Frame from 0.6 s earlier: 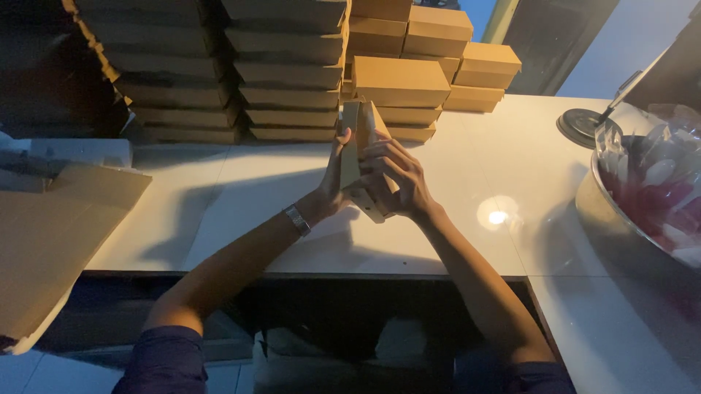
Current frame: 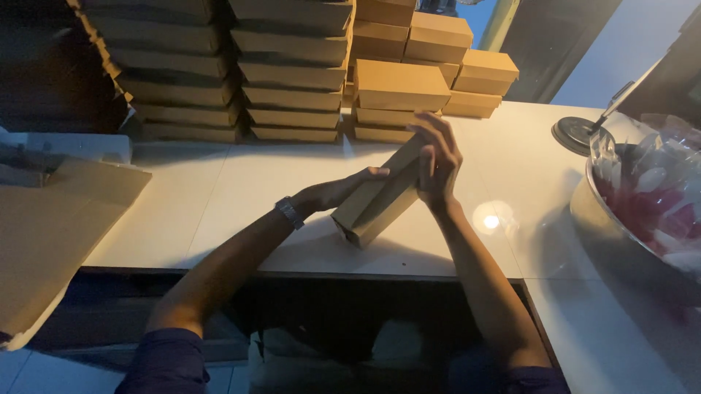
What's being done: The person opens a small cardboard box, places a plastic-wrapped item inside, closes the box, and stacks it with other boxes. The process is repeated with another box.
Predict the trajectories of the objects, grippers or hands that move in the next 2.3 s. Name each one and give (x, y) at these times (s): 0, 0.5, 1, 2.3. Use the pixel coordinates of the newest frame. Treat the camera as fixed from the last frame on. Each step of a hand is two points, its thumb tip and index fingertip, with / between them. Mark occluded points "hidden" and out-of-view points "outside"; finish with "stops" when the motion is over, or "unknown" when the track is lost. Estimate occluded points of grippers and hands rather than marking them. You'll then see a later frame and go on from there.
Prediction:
small brown cardboard box: (386, 190) (393, 166) (392, 152) (398, 134)
left hand: (386, 159)/(397, 192) (361, 164)/(372, 162) (368, 148)/(376, 147) (378, 171)/(333, 108)
right hand: (430, 150)/(408, 128) (455, 145)/(454, 118) (439, 120)/(447, 110) (453, 123)/(449, 131)

